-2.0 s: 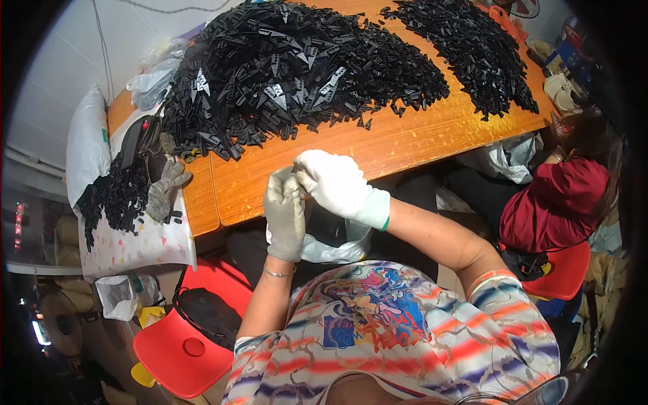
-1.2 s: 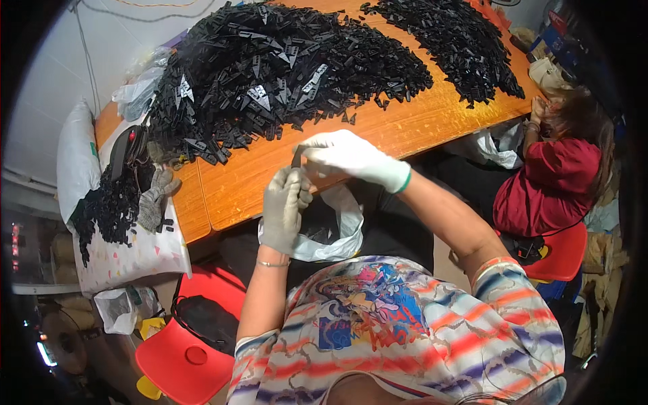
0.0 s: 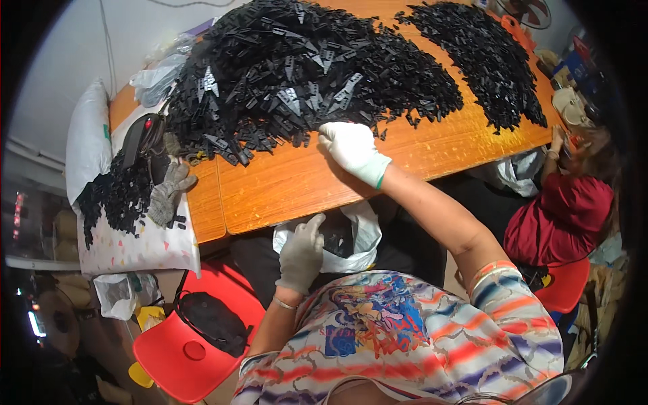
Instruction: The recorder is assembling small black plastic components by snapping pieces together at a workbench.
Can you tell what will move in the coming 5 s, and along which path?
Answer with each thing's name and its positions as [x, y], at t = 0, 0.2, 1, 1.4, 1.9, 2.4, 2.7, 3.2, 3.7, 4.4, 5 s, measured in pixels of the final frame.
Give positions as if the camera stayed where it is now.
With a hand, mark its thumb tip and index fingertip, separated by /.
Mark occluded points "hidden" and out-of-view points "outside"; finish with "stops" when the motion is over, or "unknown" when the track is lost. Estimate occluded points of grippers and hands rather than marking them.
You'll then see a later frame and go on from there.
black plastic clip: hidden hidden hidden [236, 145] [275, 170] [277, 170] [282, 174] [296, 172] [309, 171] hidden hidden
left hand: [318, 234]/[318, 218] [293, 197]/[295, 188] [278, 154]/[279, 145] [243, 142]/[240, 129] [268, 168]/[273, 168] [274, 175]/[282, 169] [280, 181]/[285, 174] [300, 169]/[308, 173] [303, 179]/[310, 180] [305, 234]/[307, 220] [257, 162]/[264, 154]
right hand: [320, 141]/[323, 135] [321, 137]/[328, 136] [336, 165]/[335, 169] [337, 171]/[336, 175] [294, 155]/[295, 155] [286, 162]/[286, 152] [290, 177]/[289, 162] [311, 174]/[315, 169] [318, 166]/[313, 160] [375, 133]/[381, 130] [380, 145]/[381, 141]

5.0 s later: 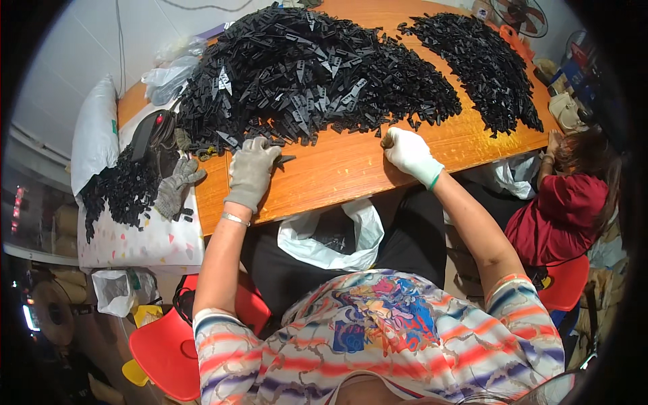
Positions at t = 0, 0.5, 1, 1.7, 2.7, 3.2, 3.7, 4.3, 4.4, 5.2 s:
black plastic clip piece: [279, 156] [281, 154] [299, 175] [301, 176] [300, 182] [309, 186] [318, 190] hidden hidden hidden
left hand: [267, 159]/[274, 151] [281, 166]/[272, 155] [298, 182]/[303, 170] [296, 182]/[303, 171] [303, 186]/[303, 176] [312, 163]/[316, 161] [308, 192]/[315, 197] [315, 227]/[316, 214] [313, 222]/[314, 209] [277, 161]/[285, 155]
right hand: [385, 147]/[386, 144] [354, 179]/[358, 175] [315, 165]/[309, 163] [309, 168]/[306, 163] [310, 185]/[312, 171] [321, 167]/[328, 164] [326, 178]/[320, 180] [367, 131]/[379, 131] [368, 130]/[381, 130] [379, 134]/[385, 134]

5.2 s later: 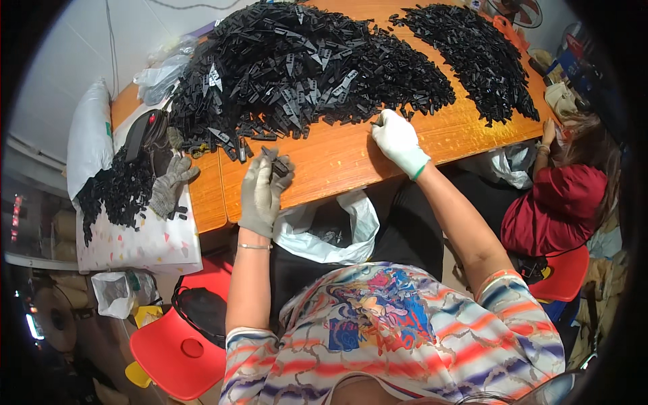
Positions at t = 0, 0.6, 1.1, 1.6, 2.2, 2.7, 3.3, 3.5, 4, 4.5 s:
black plastic clip piece: [275, 163] [291, 169] [295, 170] [310, 173] [329, 177] hidden hidden hidden hidden hidden
left hand: [267, 157]/[275, 150] [287, 173]/[296, 166] [291, 175]/[300, 170] [309, 162]/[316, 173] [316, 182]/[331, 187] [313, 232]/[312, 218] [242, 154]/[232, 146] [243, 150]/[235, 147] [253, 151]/[244, 149] [288, 173]/[281, 157]
right hand: [371, 125]/[377, 125] [303, 162]/[302, 153] [302, 171]/[301, 160] [319, 169]/[323, 165] [335, 164]/[328, 169] [336, 165]/[338, 165] [345, 130]/[347, 128] [347, 141]/[344, 138] [344, 149]/[343, 146] [294, 157]/[290, 152]

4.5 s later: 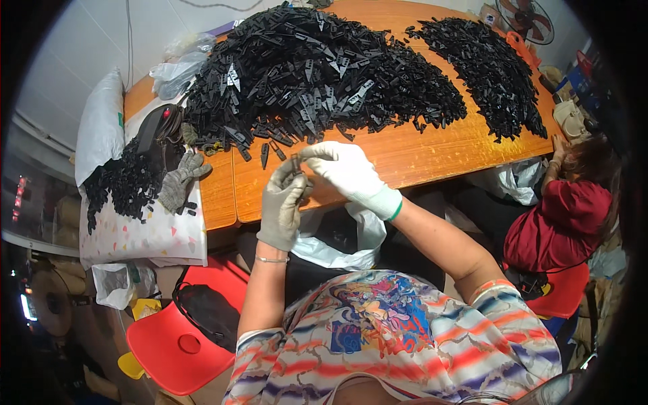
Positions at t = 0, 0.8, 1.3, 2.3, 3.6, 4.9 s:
black plastic clip piece: [264, 155] [264, 155] [264, 155] [264, 155] [264, 155] [295, 168]
left hand: [303, 176]/[296, 160] [302, 175]/[310, 166] [305, 179]/[309, 173] [324, 156]/[331, 160] [277, 172]/[280, 162] [293, 172]/[302, 168]
right hand: [311, 161]/[306, 156] [320, 158]/[315, 148] [314, 165]/[311, 158] [332, 161]/[335, 154] [350, 137]/[354, 137] [311, 157]/[308, 153]

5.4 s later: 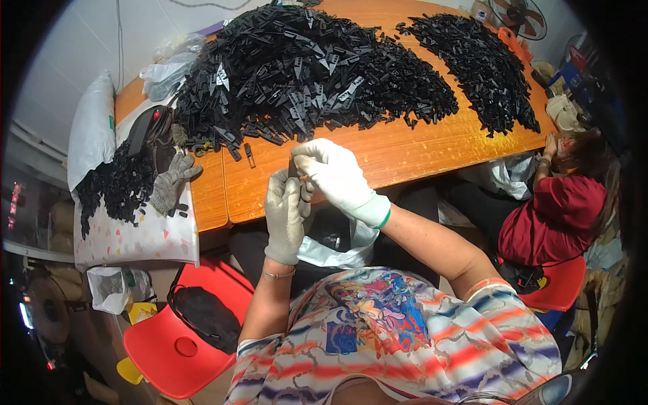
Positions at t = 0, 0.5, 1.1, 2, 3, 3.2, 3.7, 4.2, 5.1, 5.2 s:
black plastic clip piece: [293, 168] [297, 173] [303, 183] [312, 197] hidden hidden hidden hidden hidden hidden
black clip piece with metal spring: [249, 155] [249, 155] [249, 155] [249, 155] [255, 161] [249, 153] [280, 162] [281, 162] [303, 150] [304, 149]
left hand: [290, 177]/[298, 173] [296, 180]/[301, 175] [300, 169]/[310, 177] [308, 198]/[316, 207] [247, 159]/[249, 156] [246, 159]/[246, 150] [274, 169]/[284, 163] [276, 172]/[285, 166] [294, 157]/[303, 170] [296, 154]/[304, 168]
right hand: [300, 158]/[298, 154] [303, 171]/[304, 162] [310, 174]/[314, 168] [312, 187]/[317, 193] [320, 136]/[321, 137] [322, 143]/[323, 147] [299, 147]/[296, 144] [291, 155]/[291, 147] [305, 165]/[311, 161] [307, 162]/[312, 159]

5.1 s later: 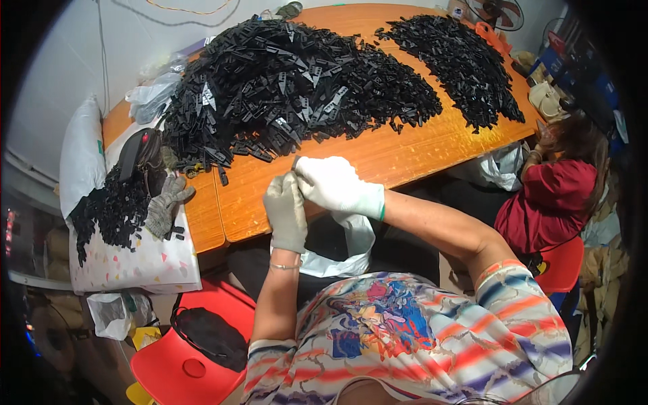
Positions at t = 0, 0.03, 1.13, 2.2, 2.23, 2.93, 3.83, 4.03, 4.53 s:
pointed black plastic clip piece: [282, 191] [282, 191] [282, 191] [275, 200] [277, 199] [285, 198] hidden hidden [311, 199]
left hand: [287, 171]/[297, 183] [289, 169]/[298, 182] [305, 238]/[305, 223] [265, 196]/[273, 188] [266, 196]/[275, 187] [276, 199]/[288, 195] [288, 193]/[299, 204] [294, 175]/[307, 185] [301, 202]/[311, 207]
right hand: [298, 178]/[304, 174] [300, 176]/[305, 172] [329, 151]/[327, 152] [318, 170]/[313, 166] [317, 173]/[312, 169] [292, 186]/[288, 182] [301, 198]/[306, 193] [306, 181]/[312, 177] [322, 185]/[314, 188]

